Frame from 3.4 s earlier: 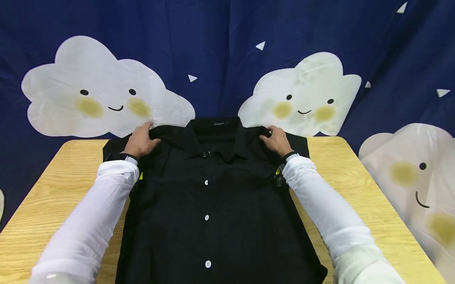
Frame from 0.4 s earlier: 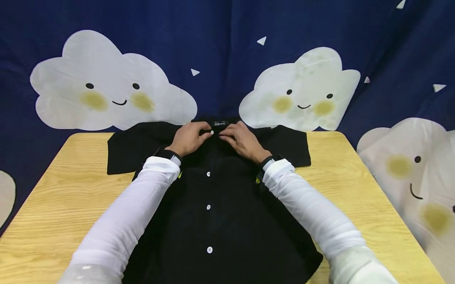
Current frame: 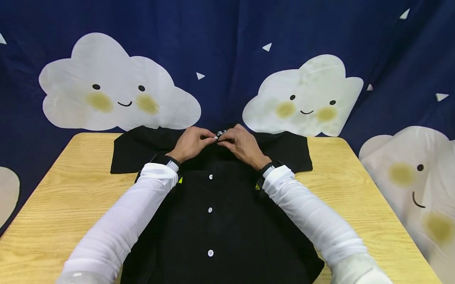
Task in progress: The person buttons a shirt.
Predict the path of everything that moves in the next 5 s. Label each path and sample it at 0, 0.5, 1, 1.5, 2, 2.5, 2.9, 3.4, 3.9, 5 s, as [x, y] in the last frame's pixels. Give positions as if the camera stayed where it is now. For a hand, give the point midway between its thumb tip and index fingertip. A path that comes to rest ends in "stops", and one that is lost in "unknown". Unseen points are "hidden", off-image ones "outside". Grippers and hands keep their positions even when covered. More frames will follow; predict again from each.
left hand: [218, 139] [218, 142] [217, 146] [217, 144] [217, 144] [213, 139] [215, 137] [216, 142] [216, 147] [194, 161]
right hand: [220, 143] [219, 144] [220, 145] [221, 146] [220, 143] [219, 142] [220, 143] [220, 142] [217, 143] [244, 151]

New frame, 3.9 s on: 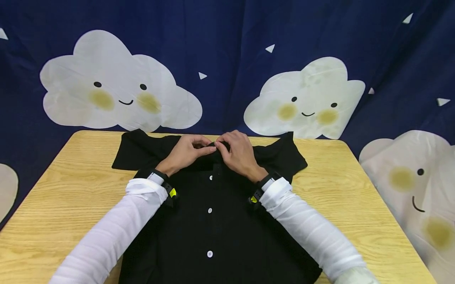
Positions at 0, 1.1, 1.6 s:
left hand: [217, 148] [195, 161] [196, 109]
right hand: [218, 143] [244, 152] [258, 117]

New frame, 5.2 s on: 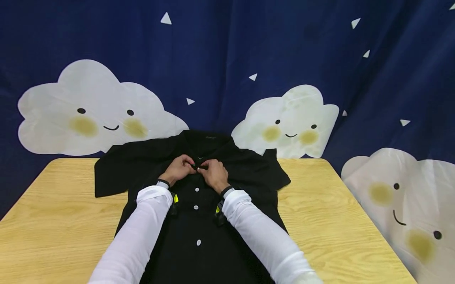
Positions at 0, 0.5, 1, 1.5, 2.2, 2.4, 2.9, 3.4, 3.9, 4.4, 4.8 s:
left hand: [197, 168] [198, 169] [197, 169] [200, 165] [201, 158] [201, 159] [199, 159] [194, 163] [197, 195] [189, 189] [194, 191]
right hand: [201, 167] [200, 168] [200, 164] [202, 161] [205, 155] [205, 155] [203, 157] [210, 155] [207, 203] [202, 201] [206, 196]

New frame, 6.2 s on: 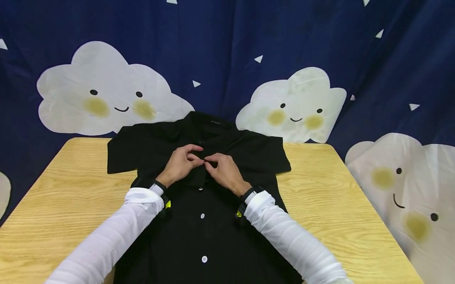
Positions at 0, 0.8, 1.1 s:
left hand: [204, 153] [205, 165] [205, 163]

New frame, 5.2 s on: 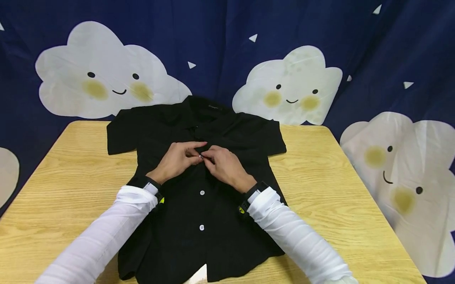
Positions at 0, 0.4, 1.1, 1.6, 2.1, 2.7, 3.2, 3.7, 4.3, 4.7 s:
left hand: [206, 151] [205, 149] [206, 154] [204, 152] [203, 150] [202, 156] [207, 192] [206, 193] [207, 176] [207, 174]
right hand: [204, 157] [204, 158] [209, 154] [209, 152] [206, 154] [217, 154] [217, 188] [211, 185] [210, 171] [209, 173]

